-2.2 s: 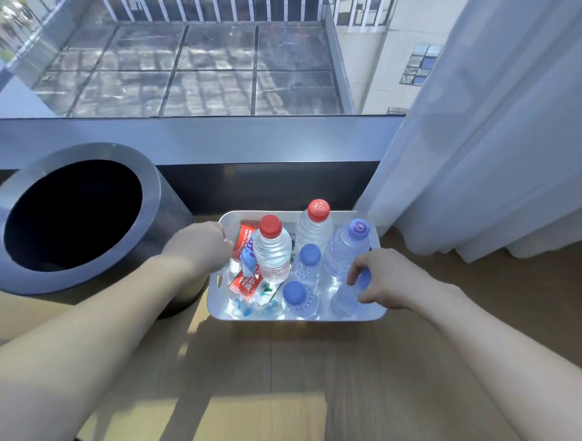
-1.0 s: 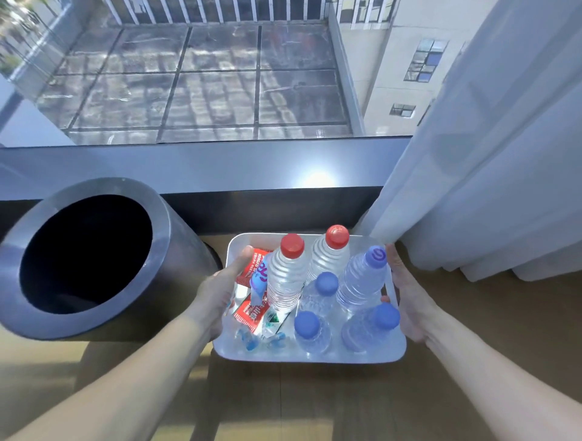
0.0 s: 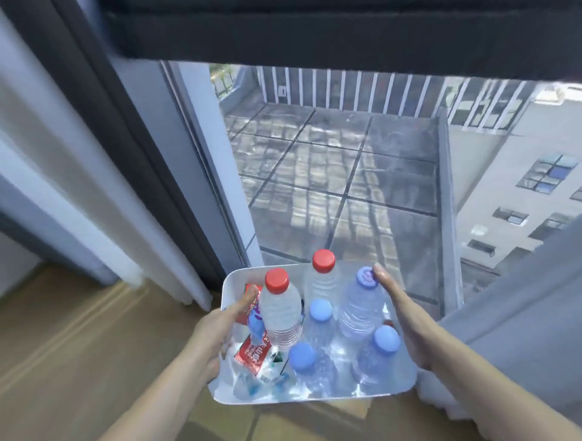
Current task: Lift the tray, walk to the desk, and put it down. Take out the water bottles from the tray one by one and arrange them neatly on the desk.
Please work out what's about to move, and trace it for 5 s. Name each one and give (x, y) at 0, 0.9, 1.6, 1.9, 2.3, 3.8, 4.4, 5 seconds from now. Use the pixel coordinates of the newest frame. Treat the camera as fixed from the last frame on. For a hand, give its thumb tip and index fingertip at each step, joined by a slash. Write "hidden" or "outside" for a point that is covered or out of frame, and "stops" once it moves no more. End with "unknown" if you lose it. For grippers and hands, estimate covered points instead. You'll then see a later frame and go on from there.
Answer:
white plastic tray: (314, 338) outside hidden outside outside outside outside outside
small blue-capped water bottle: (313, 368) outside hidden hidden hidden outside outside outside
small blue-capped water bottle: (319, 324) outside hidden hidden hidden outside outside outside
small blue-capped water bottle: (376, 359) outside outside outside outside outside outside outside
red-capped water bottle: (281, 310) outside hidden hidden hidden outside outside outside
red-capped water bottle: (322, 280) outside hidden hidden hidden outside outside outside
tall water bottle with purple logo cap: (361, 304) outside hidden outside outside outside outside outside
right hand: (375, 269)/(360, 278) outside unknown

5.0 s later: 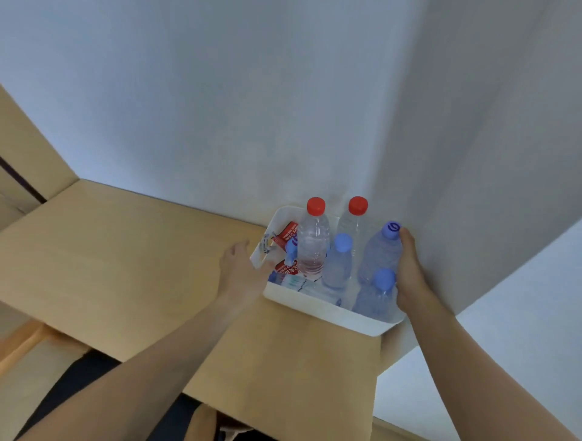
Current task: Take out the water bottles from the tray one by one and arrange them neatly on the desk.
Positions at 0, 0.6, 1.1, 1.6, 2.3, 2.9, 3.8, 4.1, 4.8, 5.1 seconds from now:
small blue-capped water bottle: (305, 287) (305, 287) (305, 287) (301, 283) (180, 188) (85, 168) stops
small blue-capped water bottle: (338, 263) (338, 263) (332, 263) (339, 255) (225, 158) (115, 164) (97, 175) stops
left hand: (272, 259)/(247, 238) (260, 258)/(268, 251) (269, 269)/(267, 270) (281, 260)/(288, 253) (176, 156)/(172, 152) (73, 144)/(72, 143) (64, 148)/(54, 140) (66, 167)/(70, 165) (300, 212)/(304, 213) (324, 222)/(317, 199)
right hand: (400, 225)/(382, 242) (372, 233)/(407, 215) (333, 244)/(334, 228) (337, 242)/(338, 223) (204, 124)/(203, 96) (98, 151)/(101, 139) (87, 155)/(84, 149) (130, 158)/(128, 158) (346, 187)/(350, 194) (358, 212)/(377, 185)

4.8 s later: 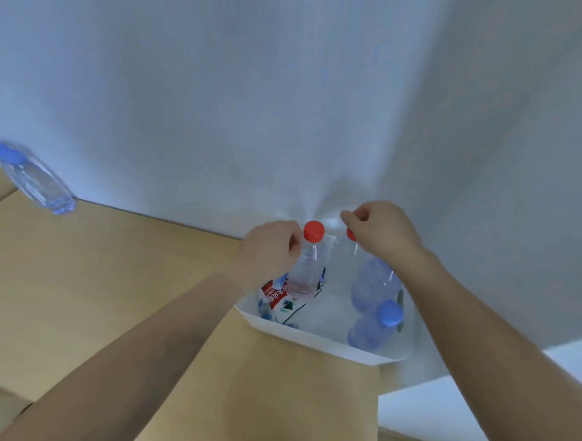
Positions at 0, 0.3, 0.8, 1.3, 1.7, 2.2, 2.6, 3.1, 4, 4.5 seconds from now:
small blue-capped water bottle: (374, 327) (374, 327) (374, 327) (374, 327) (374, 327) (374, 327) (374, 327) (374, 327) (382, 305) (199, 161)
red-capped water bottle: (307, 262) (309, 266) (264, 190) (11, 140) (26, 159) (65, 177) (65, 182) stops
red-capped water bottle: (344, 264) (352, 263) (317, 217) (101, 138) (95, 161) (95, 184) (92, 188) stops
tall water bottle with purple logo cap: (376, 286) (376, 286) (376, 286) (376, 286) (376, 286) (376, 286) (376, 286) (376, 286) (352, 253) (132, 142)
left hand: (295, 240)/(299, 240) (323, 252)/(314, 223) (266, 131)/(246, 122) outside (7, 118)/outside (54, 152)/(49, 145) (39, 156)/(31, 138) (224, 202)/(231, 202) (372, 233)/(359, 219) (130, 103)/(111, 103)
right hand: (347, 211)/(350, 216) (362, 241)/(380, 207) (302, 161)/(308, 148) (64, 71)/(78, 62) (57, 125)/(67, 114) (65, 157)/(72, 148) (115, 177)/(114, 171) (311, 198)/(304, 195) (383, 285)/(390, 275) (182, 130)/(196, 123)

